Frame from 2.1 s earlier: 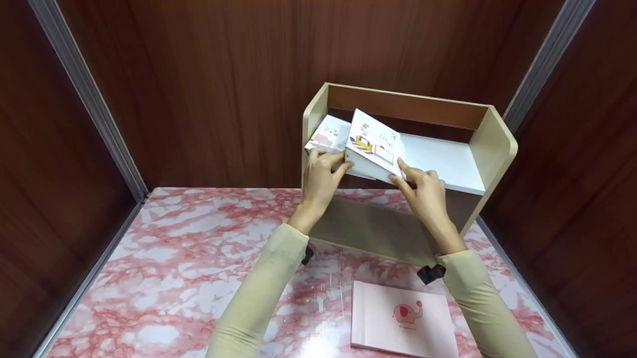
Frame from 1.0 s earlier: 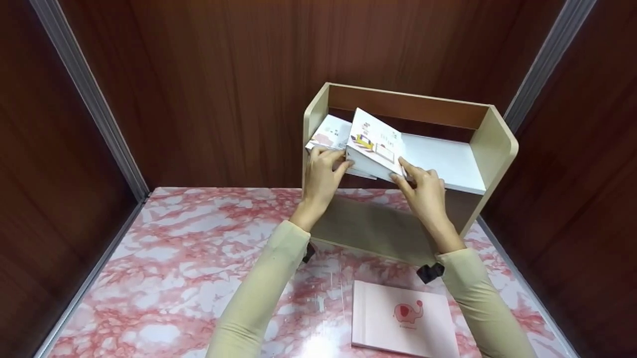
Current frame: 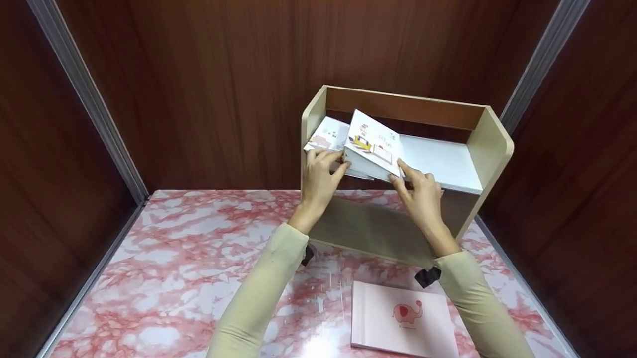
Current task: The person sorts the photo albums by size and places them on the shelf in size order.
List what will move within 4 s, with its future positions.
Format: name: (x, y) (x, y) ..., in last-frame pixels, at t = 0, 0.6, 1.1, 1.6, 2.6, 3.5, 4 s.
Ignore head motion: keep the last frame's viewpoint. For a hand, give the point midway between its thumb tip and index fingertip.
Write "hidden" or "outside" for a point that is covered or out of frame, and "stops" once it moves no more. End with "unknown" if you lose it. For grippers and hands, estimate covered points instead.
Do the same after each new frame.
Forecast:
left hand: (351, 155) (351, 157) (351, 158) (351, 158) (349, 162) (350, 168) (350, 171)
right hand: (399, 165) (399, 168) (400, 167) (400, 167) (404, 173) (406, 180) (407, 185)

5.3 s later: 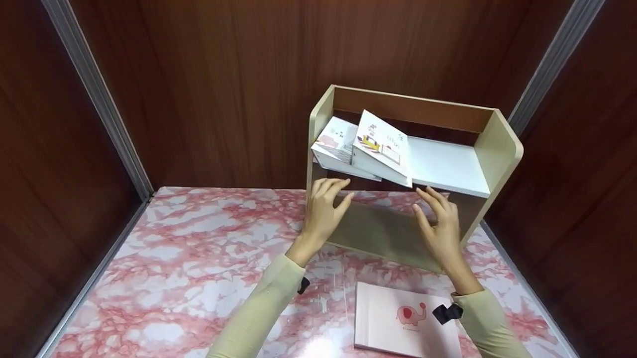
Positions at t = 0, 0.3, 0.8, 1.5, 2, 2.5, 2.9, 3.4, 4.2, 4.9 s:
left hand: (357, 184) (356, 188) (357, 193) (357, 198) (359, 203) (360, 206) (360, 209) (362, 213) (364, 218) (365, 223)
right hand: (419, 195) (420, 198) (421, 202) (423, 206) (425, 210) (425, 213) (427, 217) (425, 220) (426, 224) (423, 227)

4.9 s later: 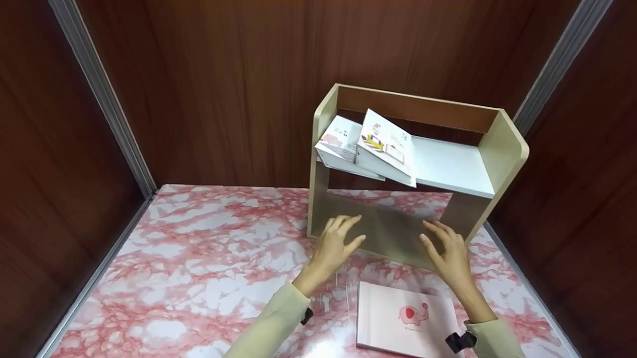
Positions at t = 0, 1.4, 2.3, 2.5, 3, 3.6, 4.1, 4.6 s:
left hand: (368, 223) (371, 231) (369, 238) (368, 241) (371, 244) (370, 250) (372, 254) (369, 259)
right hand: (427, 227) (428, 234) (426, 239) (426, 241) (428, 245) (429, 251) (430, 254) (429, 258)

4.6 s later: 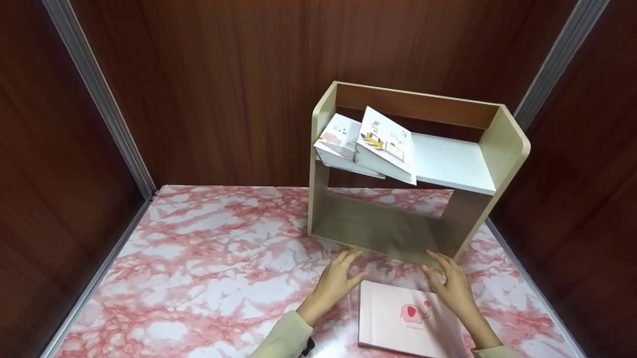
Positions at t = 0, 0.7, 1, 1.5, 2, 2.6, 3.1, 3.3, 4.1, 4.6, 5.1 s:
left hand: (370, 257) (371, 264) (371, 266) (371, 269) (372, 273) (372, 279) (373, 282) (374, 285) (374, 291) stops
right hand: (430, 256) (430, 263) (431, 264) (431, 268) (431, 272) (432, 275) (434, 278) (436, 280) (441, 288) (443, 292) (447, 296)

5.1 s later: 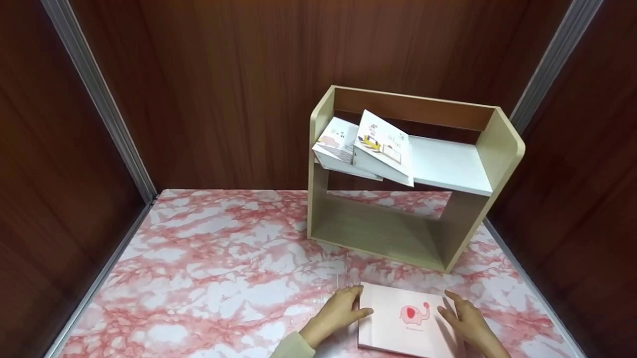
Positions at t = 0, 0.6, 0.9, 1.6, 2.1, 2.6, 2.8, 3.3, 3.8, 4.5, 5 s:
left hand: (372, 296) (372, 297) (372, 297) (371, 295) (372, 297) (374, 297) (375, 297) (375, 302) (376, 307) stops
right hand: (446, 297) (448, 301) (449, 301) (455, 303) (457, 303) (455, 306) (455, 306) (454, 309) (454, 312) stops

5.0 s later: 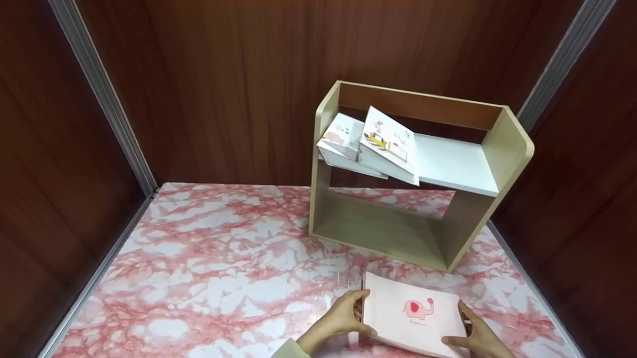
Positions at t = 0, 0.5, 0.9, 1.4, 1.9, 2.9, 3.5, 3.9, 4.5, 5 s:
stack of pink elephant albums: (414, 313) (414, 313) (414, 313) (414, 311) (412, 308) (407, 304) (405, 303) (402, 302) stops
left hand: (377, 309) (376, 308) (376, 309) (376, 305) (373, 301) (368, 300) (367, 299) (365, 297) (362, 296) (359, 294)
right hand: (455, 316) (455, 314) (455, 314) (456, 314) (453, 311) (445, 308) (440, 306) (437, 305) stops

